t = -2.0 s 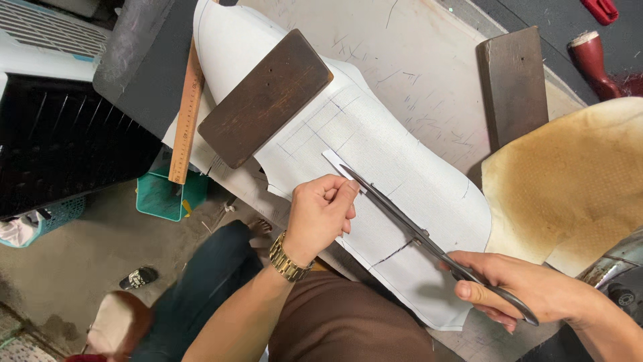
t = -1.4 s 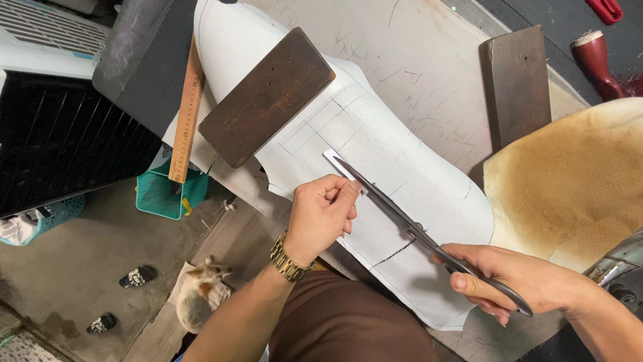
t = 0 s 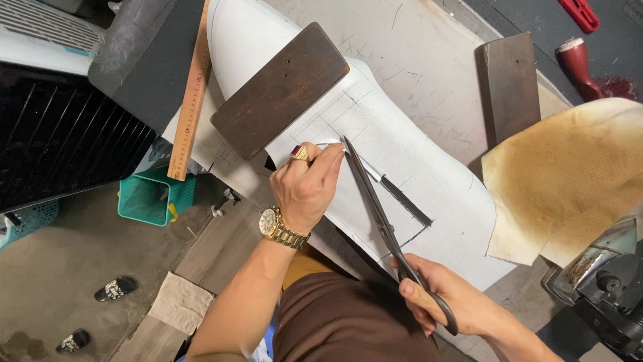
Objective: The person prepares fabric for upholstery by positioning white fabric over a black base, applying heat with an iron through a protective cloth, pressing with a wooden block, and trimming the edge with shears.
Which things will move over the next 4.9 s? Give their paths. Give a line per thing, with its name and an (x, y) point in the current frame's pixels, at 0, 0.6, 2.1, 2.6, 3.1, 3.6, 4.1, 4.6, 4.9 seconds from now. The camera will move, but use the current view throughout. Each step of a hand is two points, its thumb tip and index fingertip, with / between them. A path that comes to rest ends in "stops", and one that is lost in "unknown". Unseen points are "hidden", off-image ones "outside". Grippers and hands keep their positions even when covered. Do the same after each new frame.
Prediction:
large black tailor's shears: (390, 236) (515, 273) (501, 328) stops
white and black fabric piece: (382, 166) (380, 179) (379, 179) (395, 164) (387, 161) (389, 148) (355, 113) (372, 125) (381, 136)
black padded pressing board: hidden hidden (355, 231) (355, 231) (355, 231) (356, 214) (343, 186) stops
left hand: (338, 149)/(339, 145) (236, 242)/(239, 233) (328, 81)/(342, 51) (346, 148)/(374, 116) (304, 107)/(321, 85) outside (278, 80)/(262, 42) (431, 253)/(455, 242) (453, 272)/(485, 235)
right hand: (400, 284)/(385, 278) (477, 311)/(486, 292) unknown

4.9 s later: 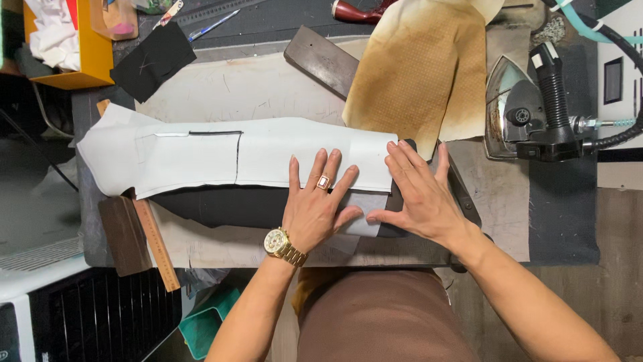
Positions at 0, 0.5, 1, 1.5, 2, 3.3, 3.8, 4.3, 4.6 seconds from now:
steam iron with teal hose: (529, 111) (526, 112) (512, 207) (459, 226) (460, 230) (459, 226) stops
left hand: (360, 207)/(354, 165) (373, 219)/(375, 177) (380, 222)/(392, 170) stops
right hand: (366, 216)/(382, 158) (528, 81)/(556, 68) (533, 193)/(534, 163) (464, 241)/(469, 205) (465, 244)/(468, 211) (464, 243)/(467, 205) stops

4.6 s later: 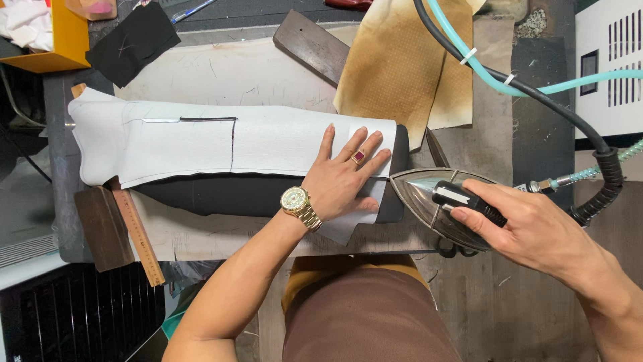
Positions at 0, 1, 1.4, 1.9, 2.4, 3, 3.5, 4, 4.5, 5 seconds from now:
steam iron with teal hose: (453, 204) (450, 203) (441, 198) (430, 187) (420, 185) (404, 183) (394, 178) (382, 175) (366, 172) (355, 171)
left hand: (375, 206)/(387, 151) (375, 207)/(387, 151) (374, 207)/(387, 151) (373, 207)/(381, 149) (366, 209)/(371, 148) (354, 210)/(357, 148) unknown
right hand: (460, 219)/(462, 182) (458, 216)/(459, 180) (447, 212)/(448, 177) (431, 205)/(428, 173) (420, 202)/(417, 173) (400, 201)/(402, 183) (386, 200)/(387, 176) (372, 197)/(372, 170) (356, 193)/(358, 165) (347, 193)/(352, 161)

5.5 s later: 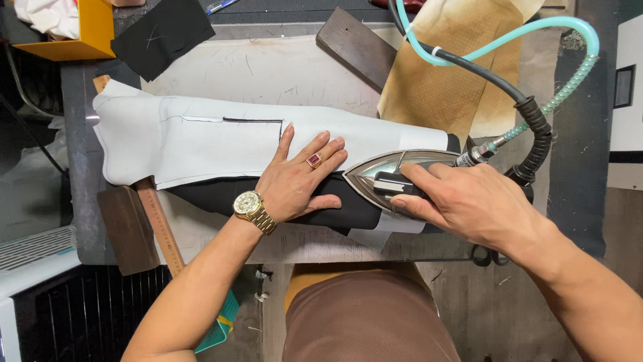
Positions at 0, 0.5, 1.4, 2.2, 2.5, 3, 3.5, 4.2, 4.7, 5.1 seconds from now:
steam iron with teal hose: (407, 183) (386, 179) (356, 176) (319, 180) (298, 186) (289, 189) (264, 190) (210, 187) (172, 188) (154, 181)
left hand: (343, 202)/(345, 152) (327, 204)/(326, 148) (311, 207)/(307, 143) (293, 204)/(285, 145) (281, 203)/(264, 142) (281, 203)/(264, 141) (266, 202)/(244, 141) (242, 200)/(215, 141) (232, 202)/(198, 142) (165, 201)/(129, 179)
right hand: (399, 205)/(413, 176) (385, 205)/(399, 171) (351, 199)/(372, 171) (322, 196)/(351, 170) (315, 194)/(340, 169) (308, 193)/(328, 165) (291, 193)/(317, 167) (253, 194)/(281, 165) (223, 192)/(256, 168) (211, 190)/(245, 167)

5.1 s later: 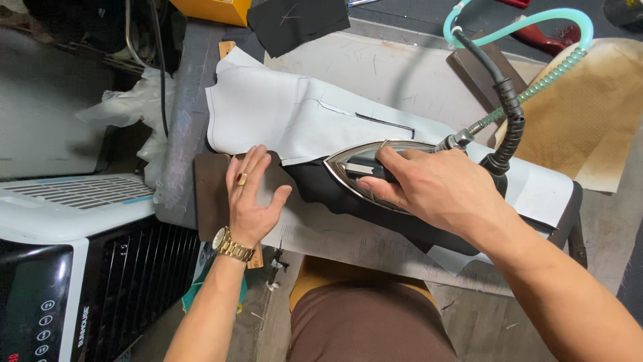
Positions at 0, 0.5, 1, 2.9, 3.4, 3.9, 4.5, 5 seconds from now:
white and black fabric piece: (387, 133) (387, 133) (387, 133) (451, 168) (452, 180) (439, 167) (428, 156) (424, 141)
steam iron with teal hose: (388, 174) (354, 179) (382, 181) outside outside (584, 243) (479, 223) (462, 208)
left hand: (290, 182)/(268, 153) (322, 198)/(312, 138) (235, 206)/(203, 193) (351, 181)/(340, 129) (335, 190)/(333, 175) (327, 165)/(331, 156) (378, 237)/(392, 224) (385, 244)/(396, 231)
right hand: (366, 186)/(401, 170) (355, 181)/(385, 163) (370, 178)/(389, 159) (583, 256)/(630, 232) unknown

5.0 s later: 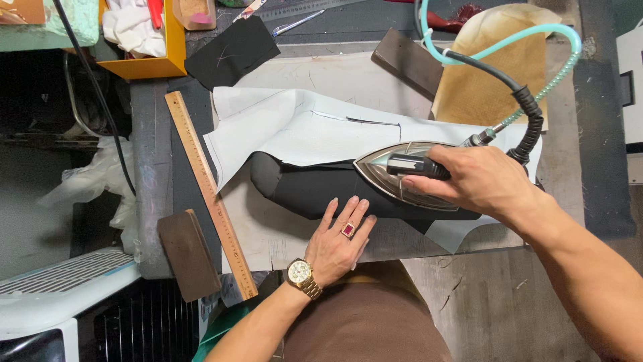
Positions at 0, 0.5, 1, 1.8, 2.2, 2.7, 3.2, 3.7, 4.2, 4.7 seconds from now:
white and black fabric piece: (382, 139) (382, 139) (382, 139) (382, 139) (382, 139) (382, 139) (382, 139) (382, 139) (382, 139) (367, 121)
steam iron with teal hose: (418, 176) (386, 169) (382, 168) (359, 163) (357, 162) (348, 162) (337, 161) (336, 163) (324, 162) (316, 161)
left hand: (366, 231)/(371, 215) (320, 193)/(317, 142) (315, 198)/(310, 133) (302, 196)/(295, 131) (297, 195)/(295, 138) (297, 198)/(295, 138) (294, 196)/(294, 137) (291, 192)/(283, 135) (252, 156)/(252, 134) (218, 169)/(214, 159)
right hand: (412, 183)/(444, 170) (378, 182)/(395, 160) (374, 176)/(412, 163) (346, 176)/(388, 163) (345, 175)/(385, 163) (335, 175)/(376, 160) (323, 174)/(363, 158) (324, 173)/(365, 157) (309, 172)/(349, 154) (299, 168)/(338, 151)

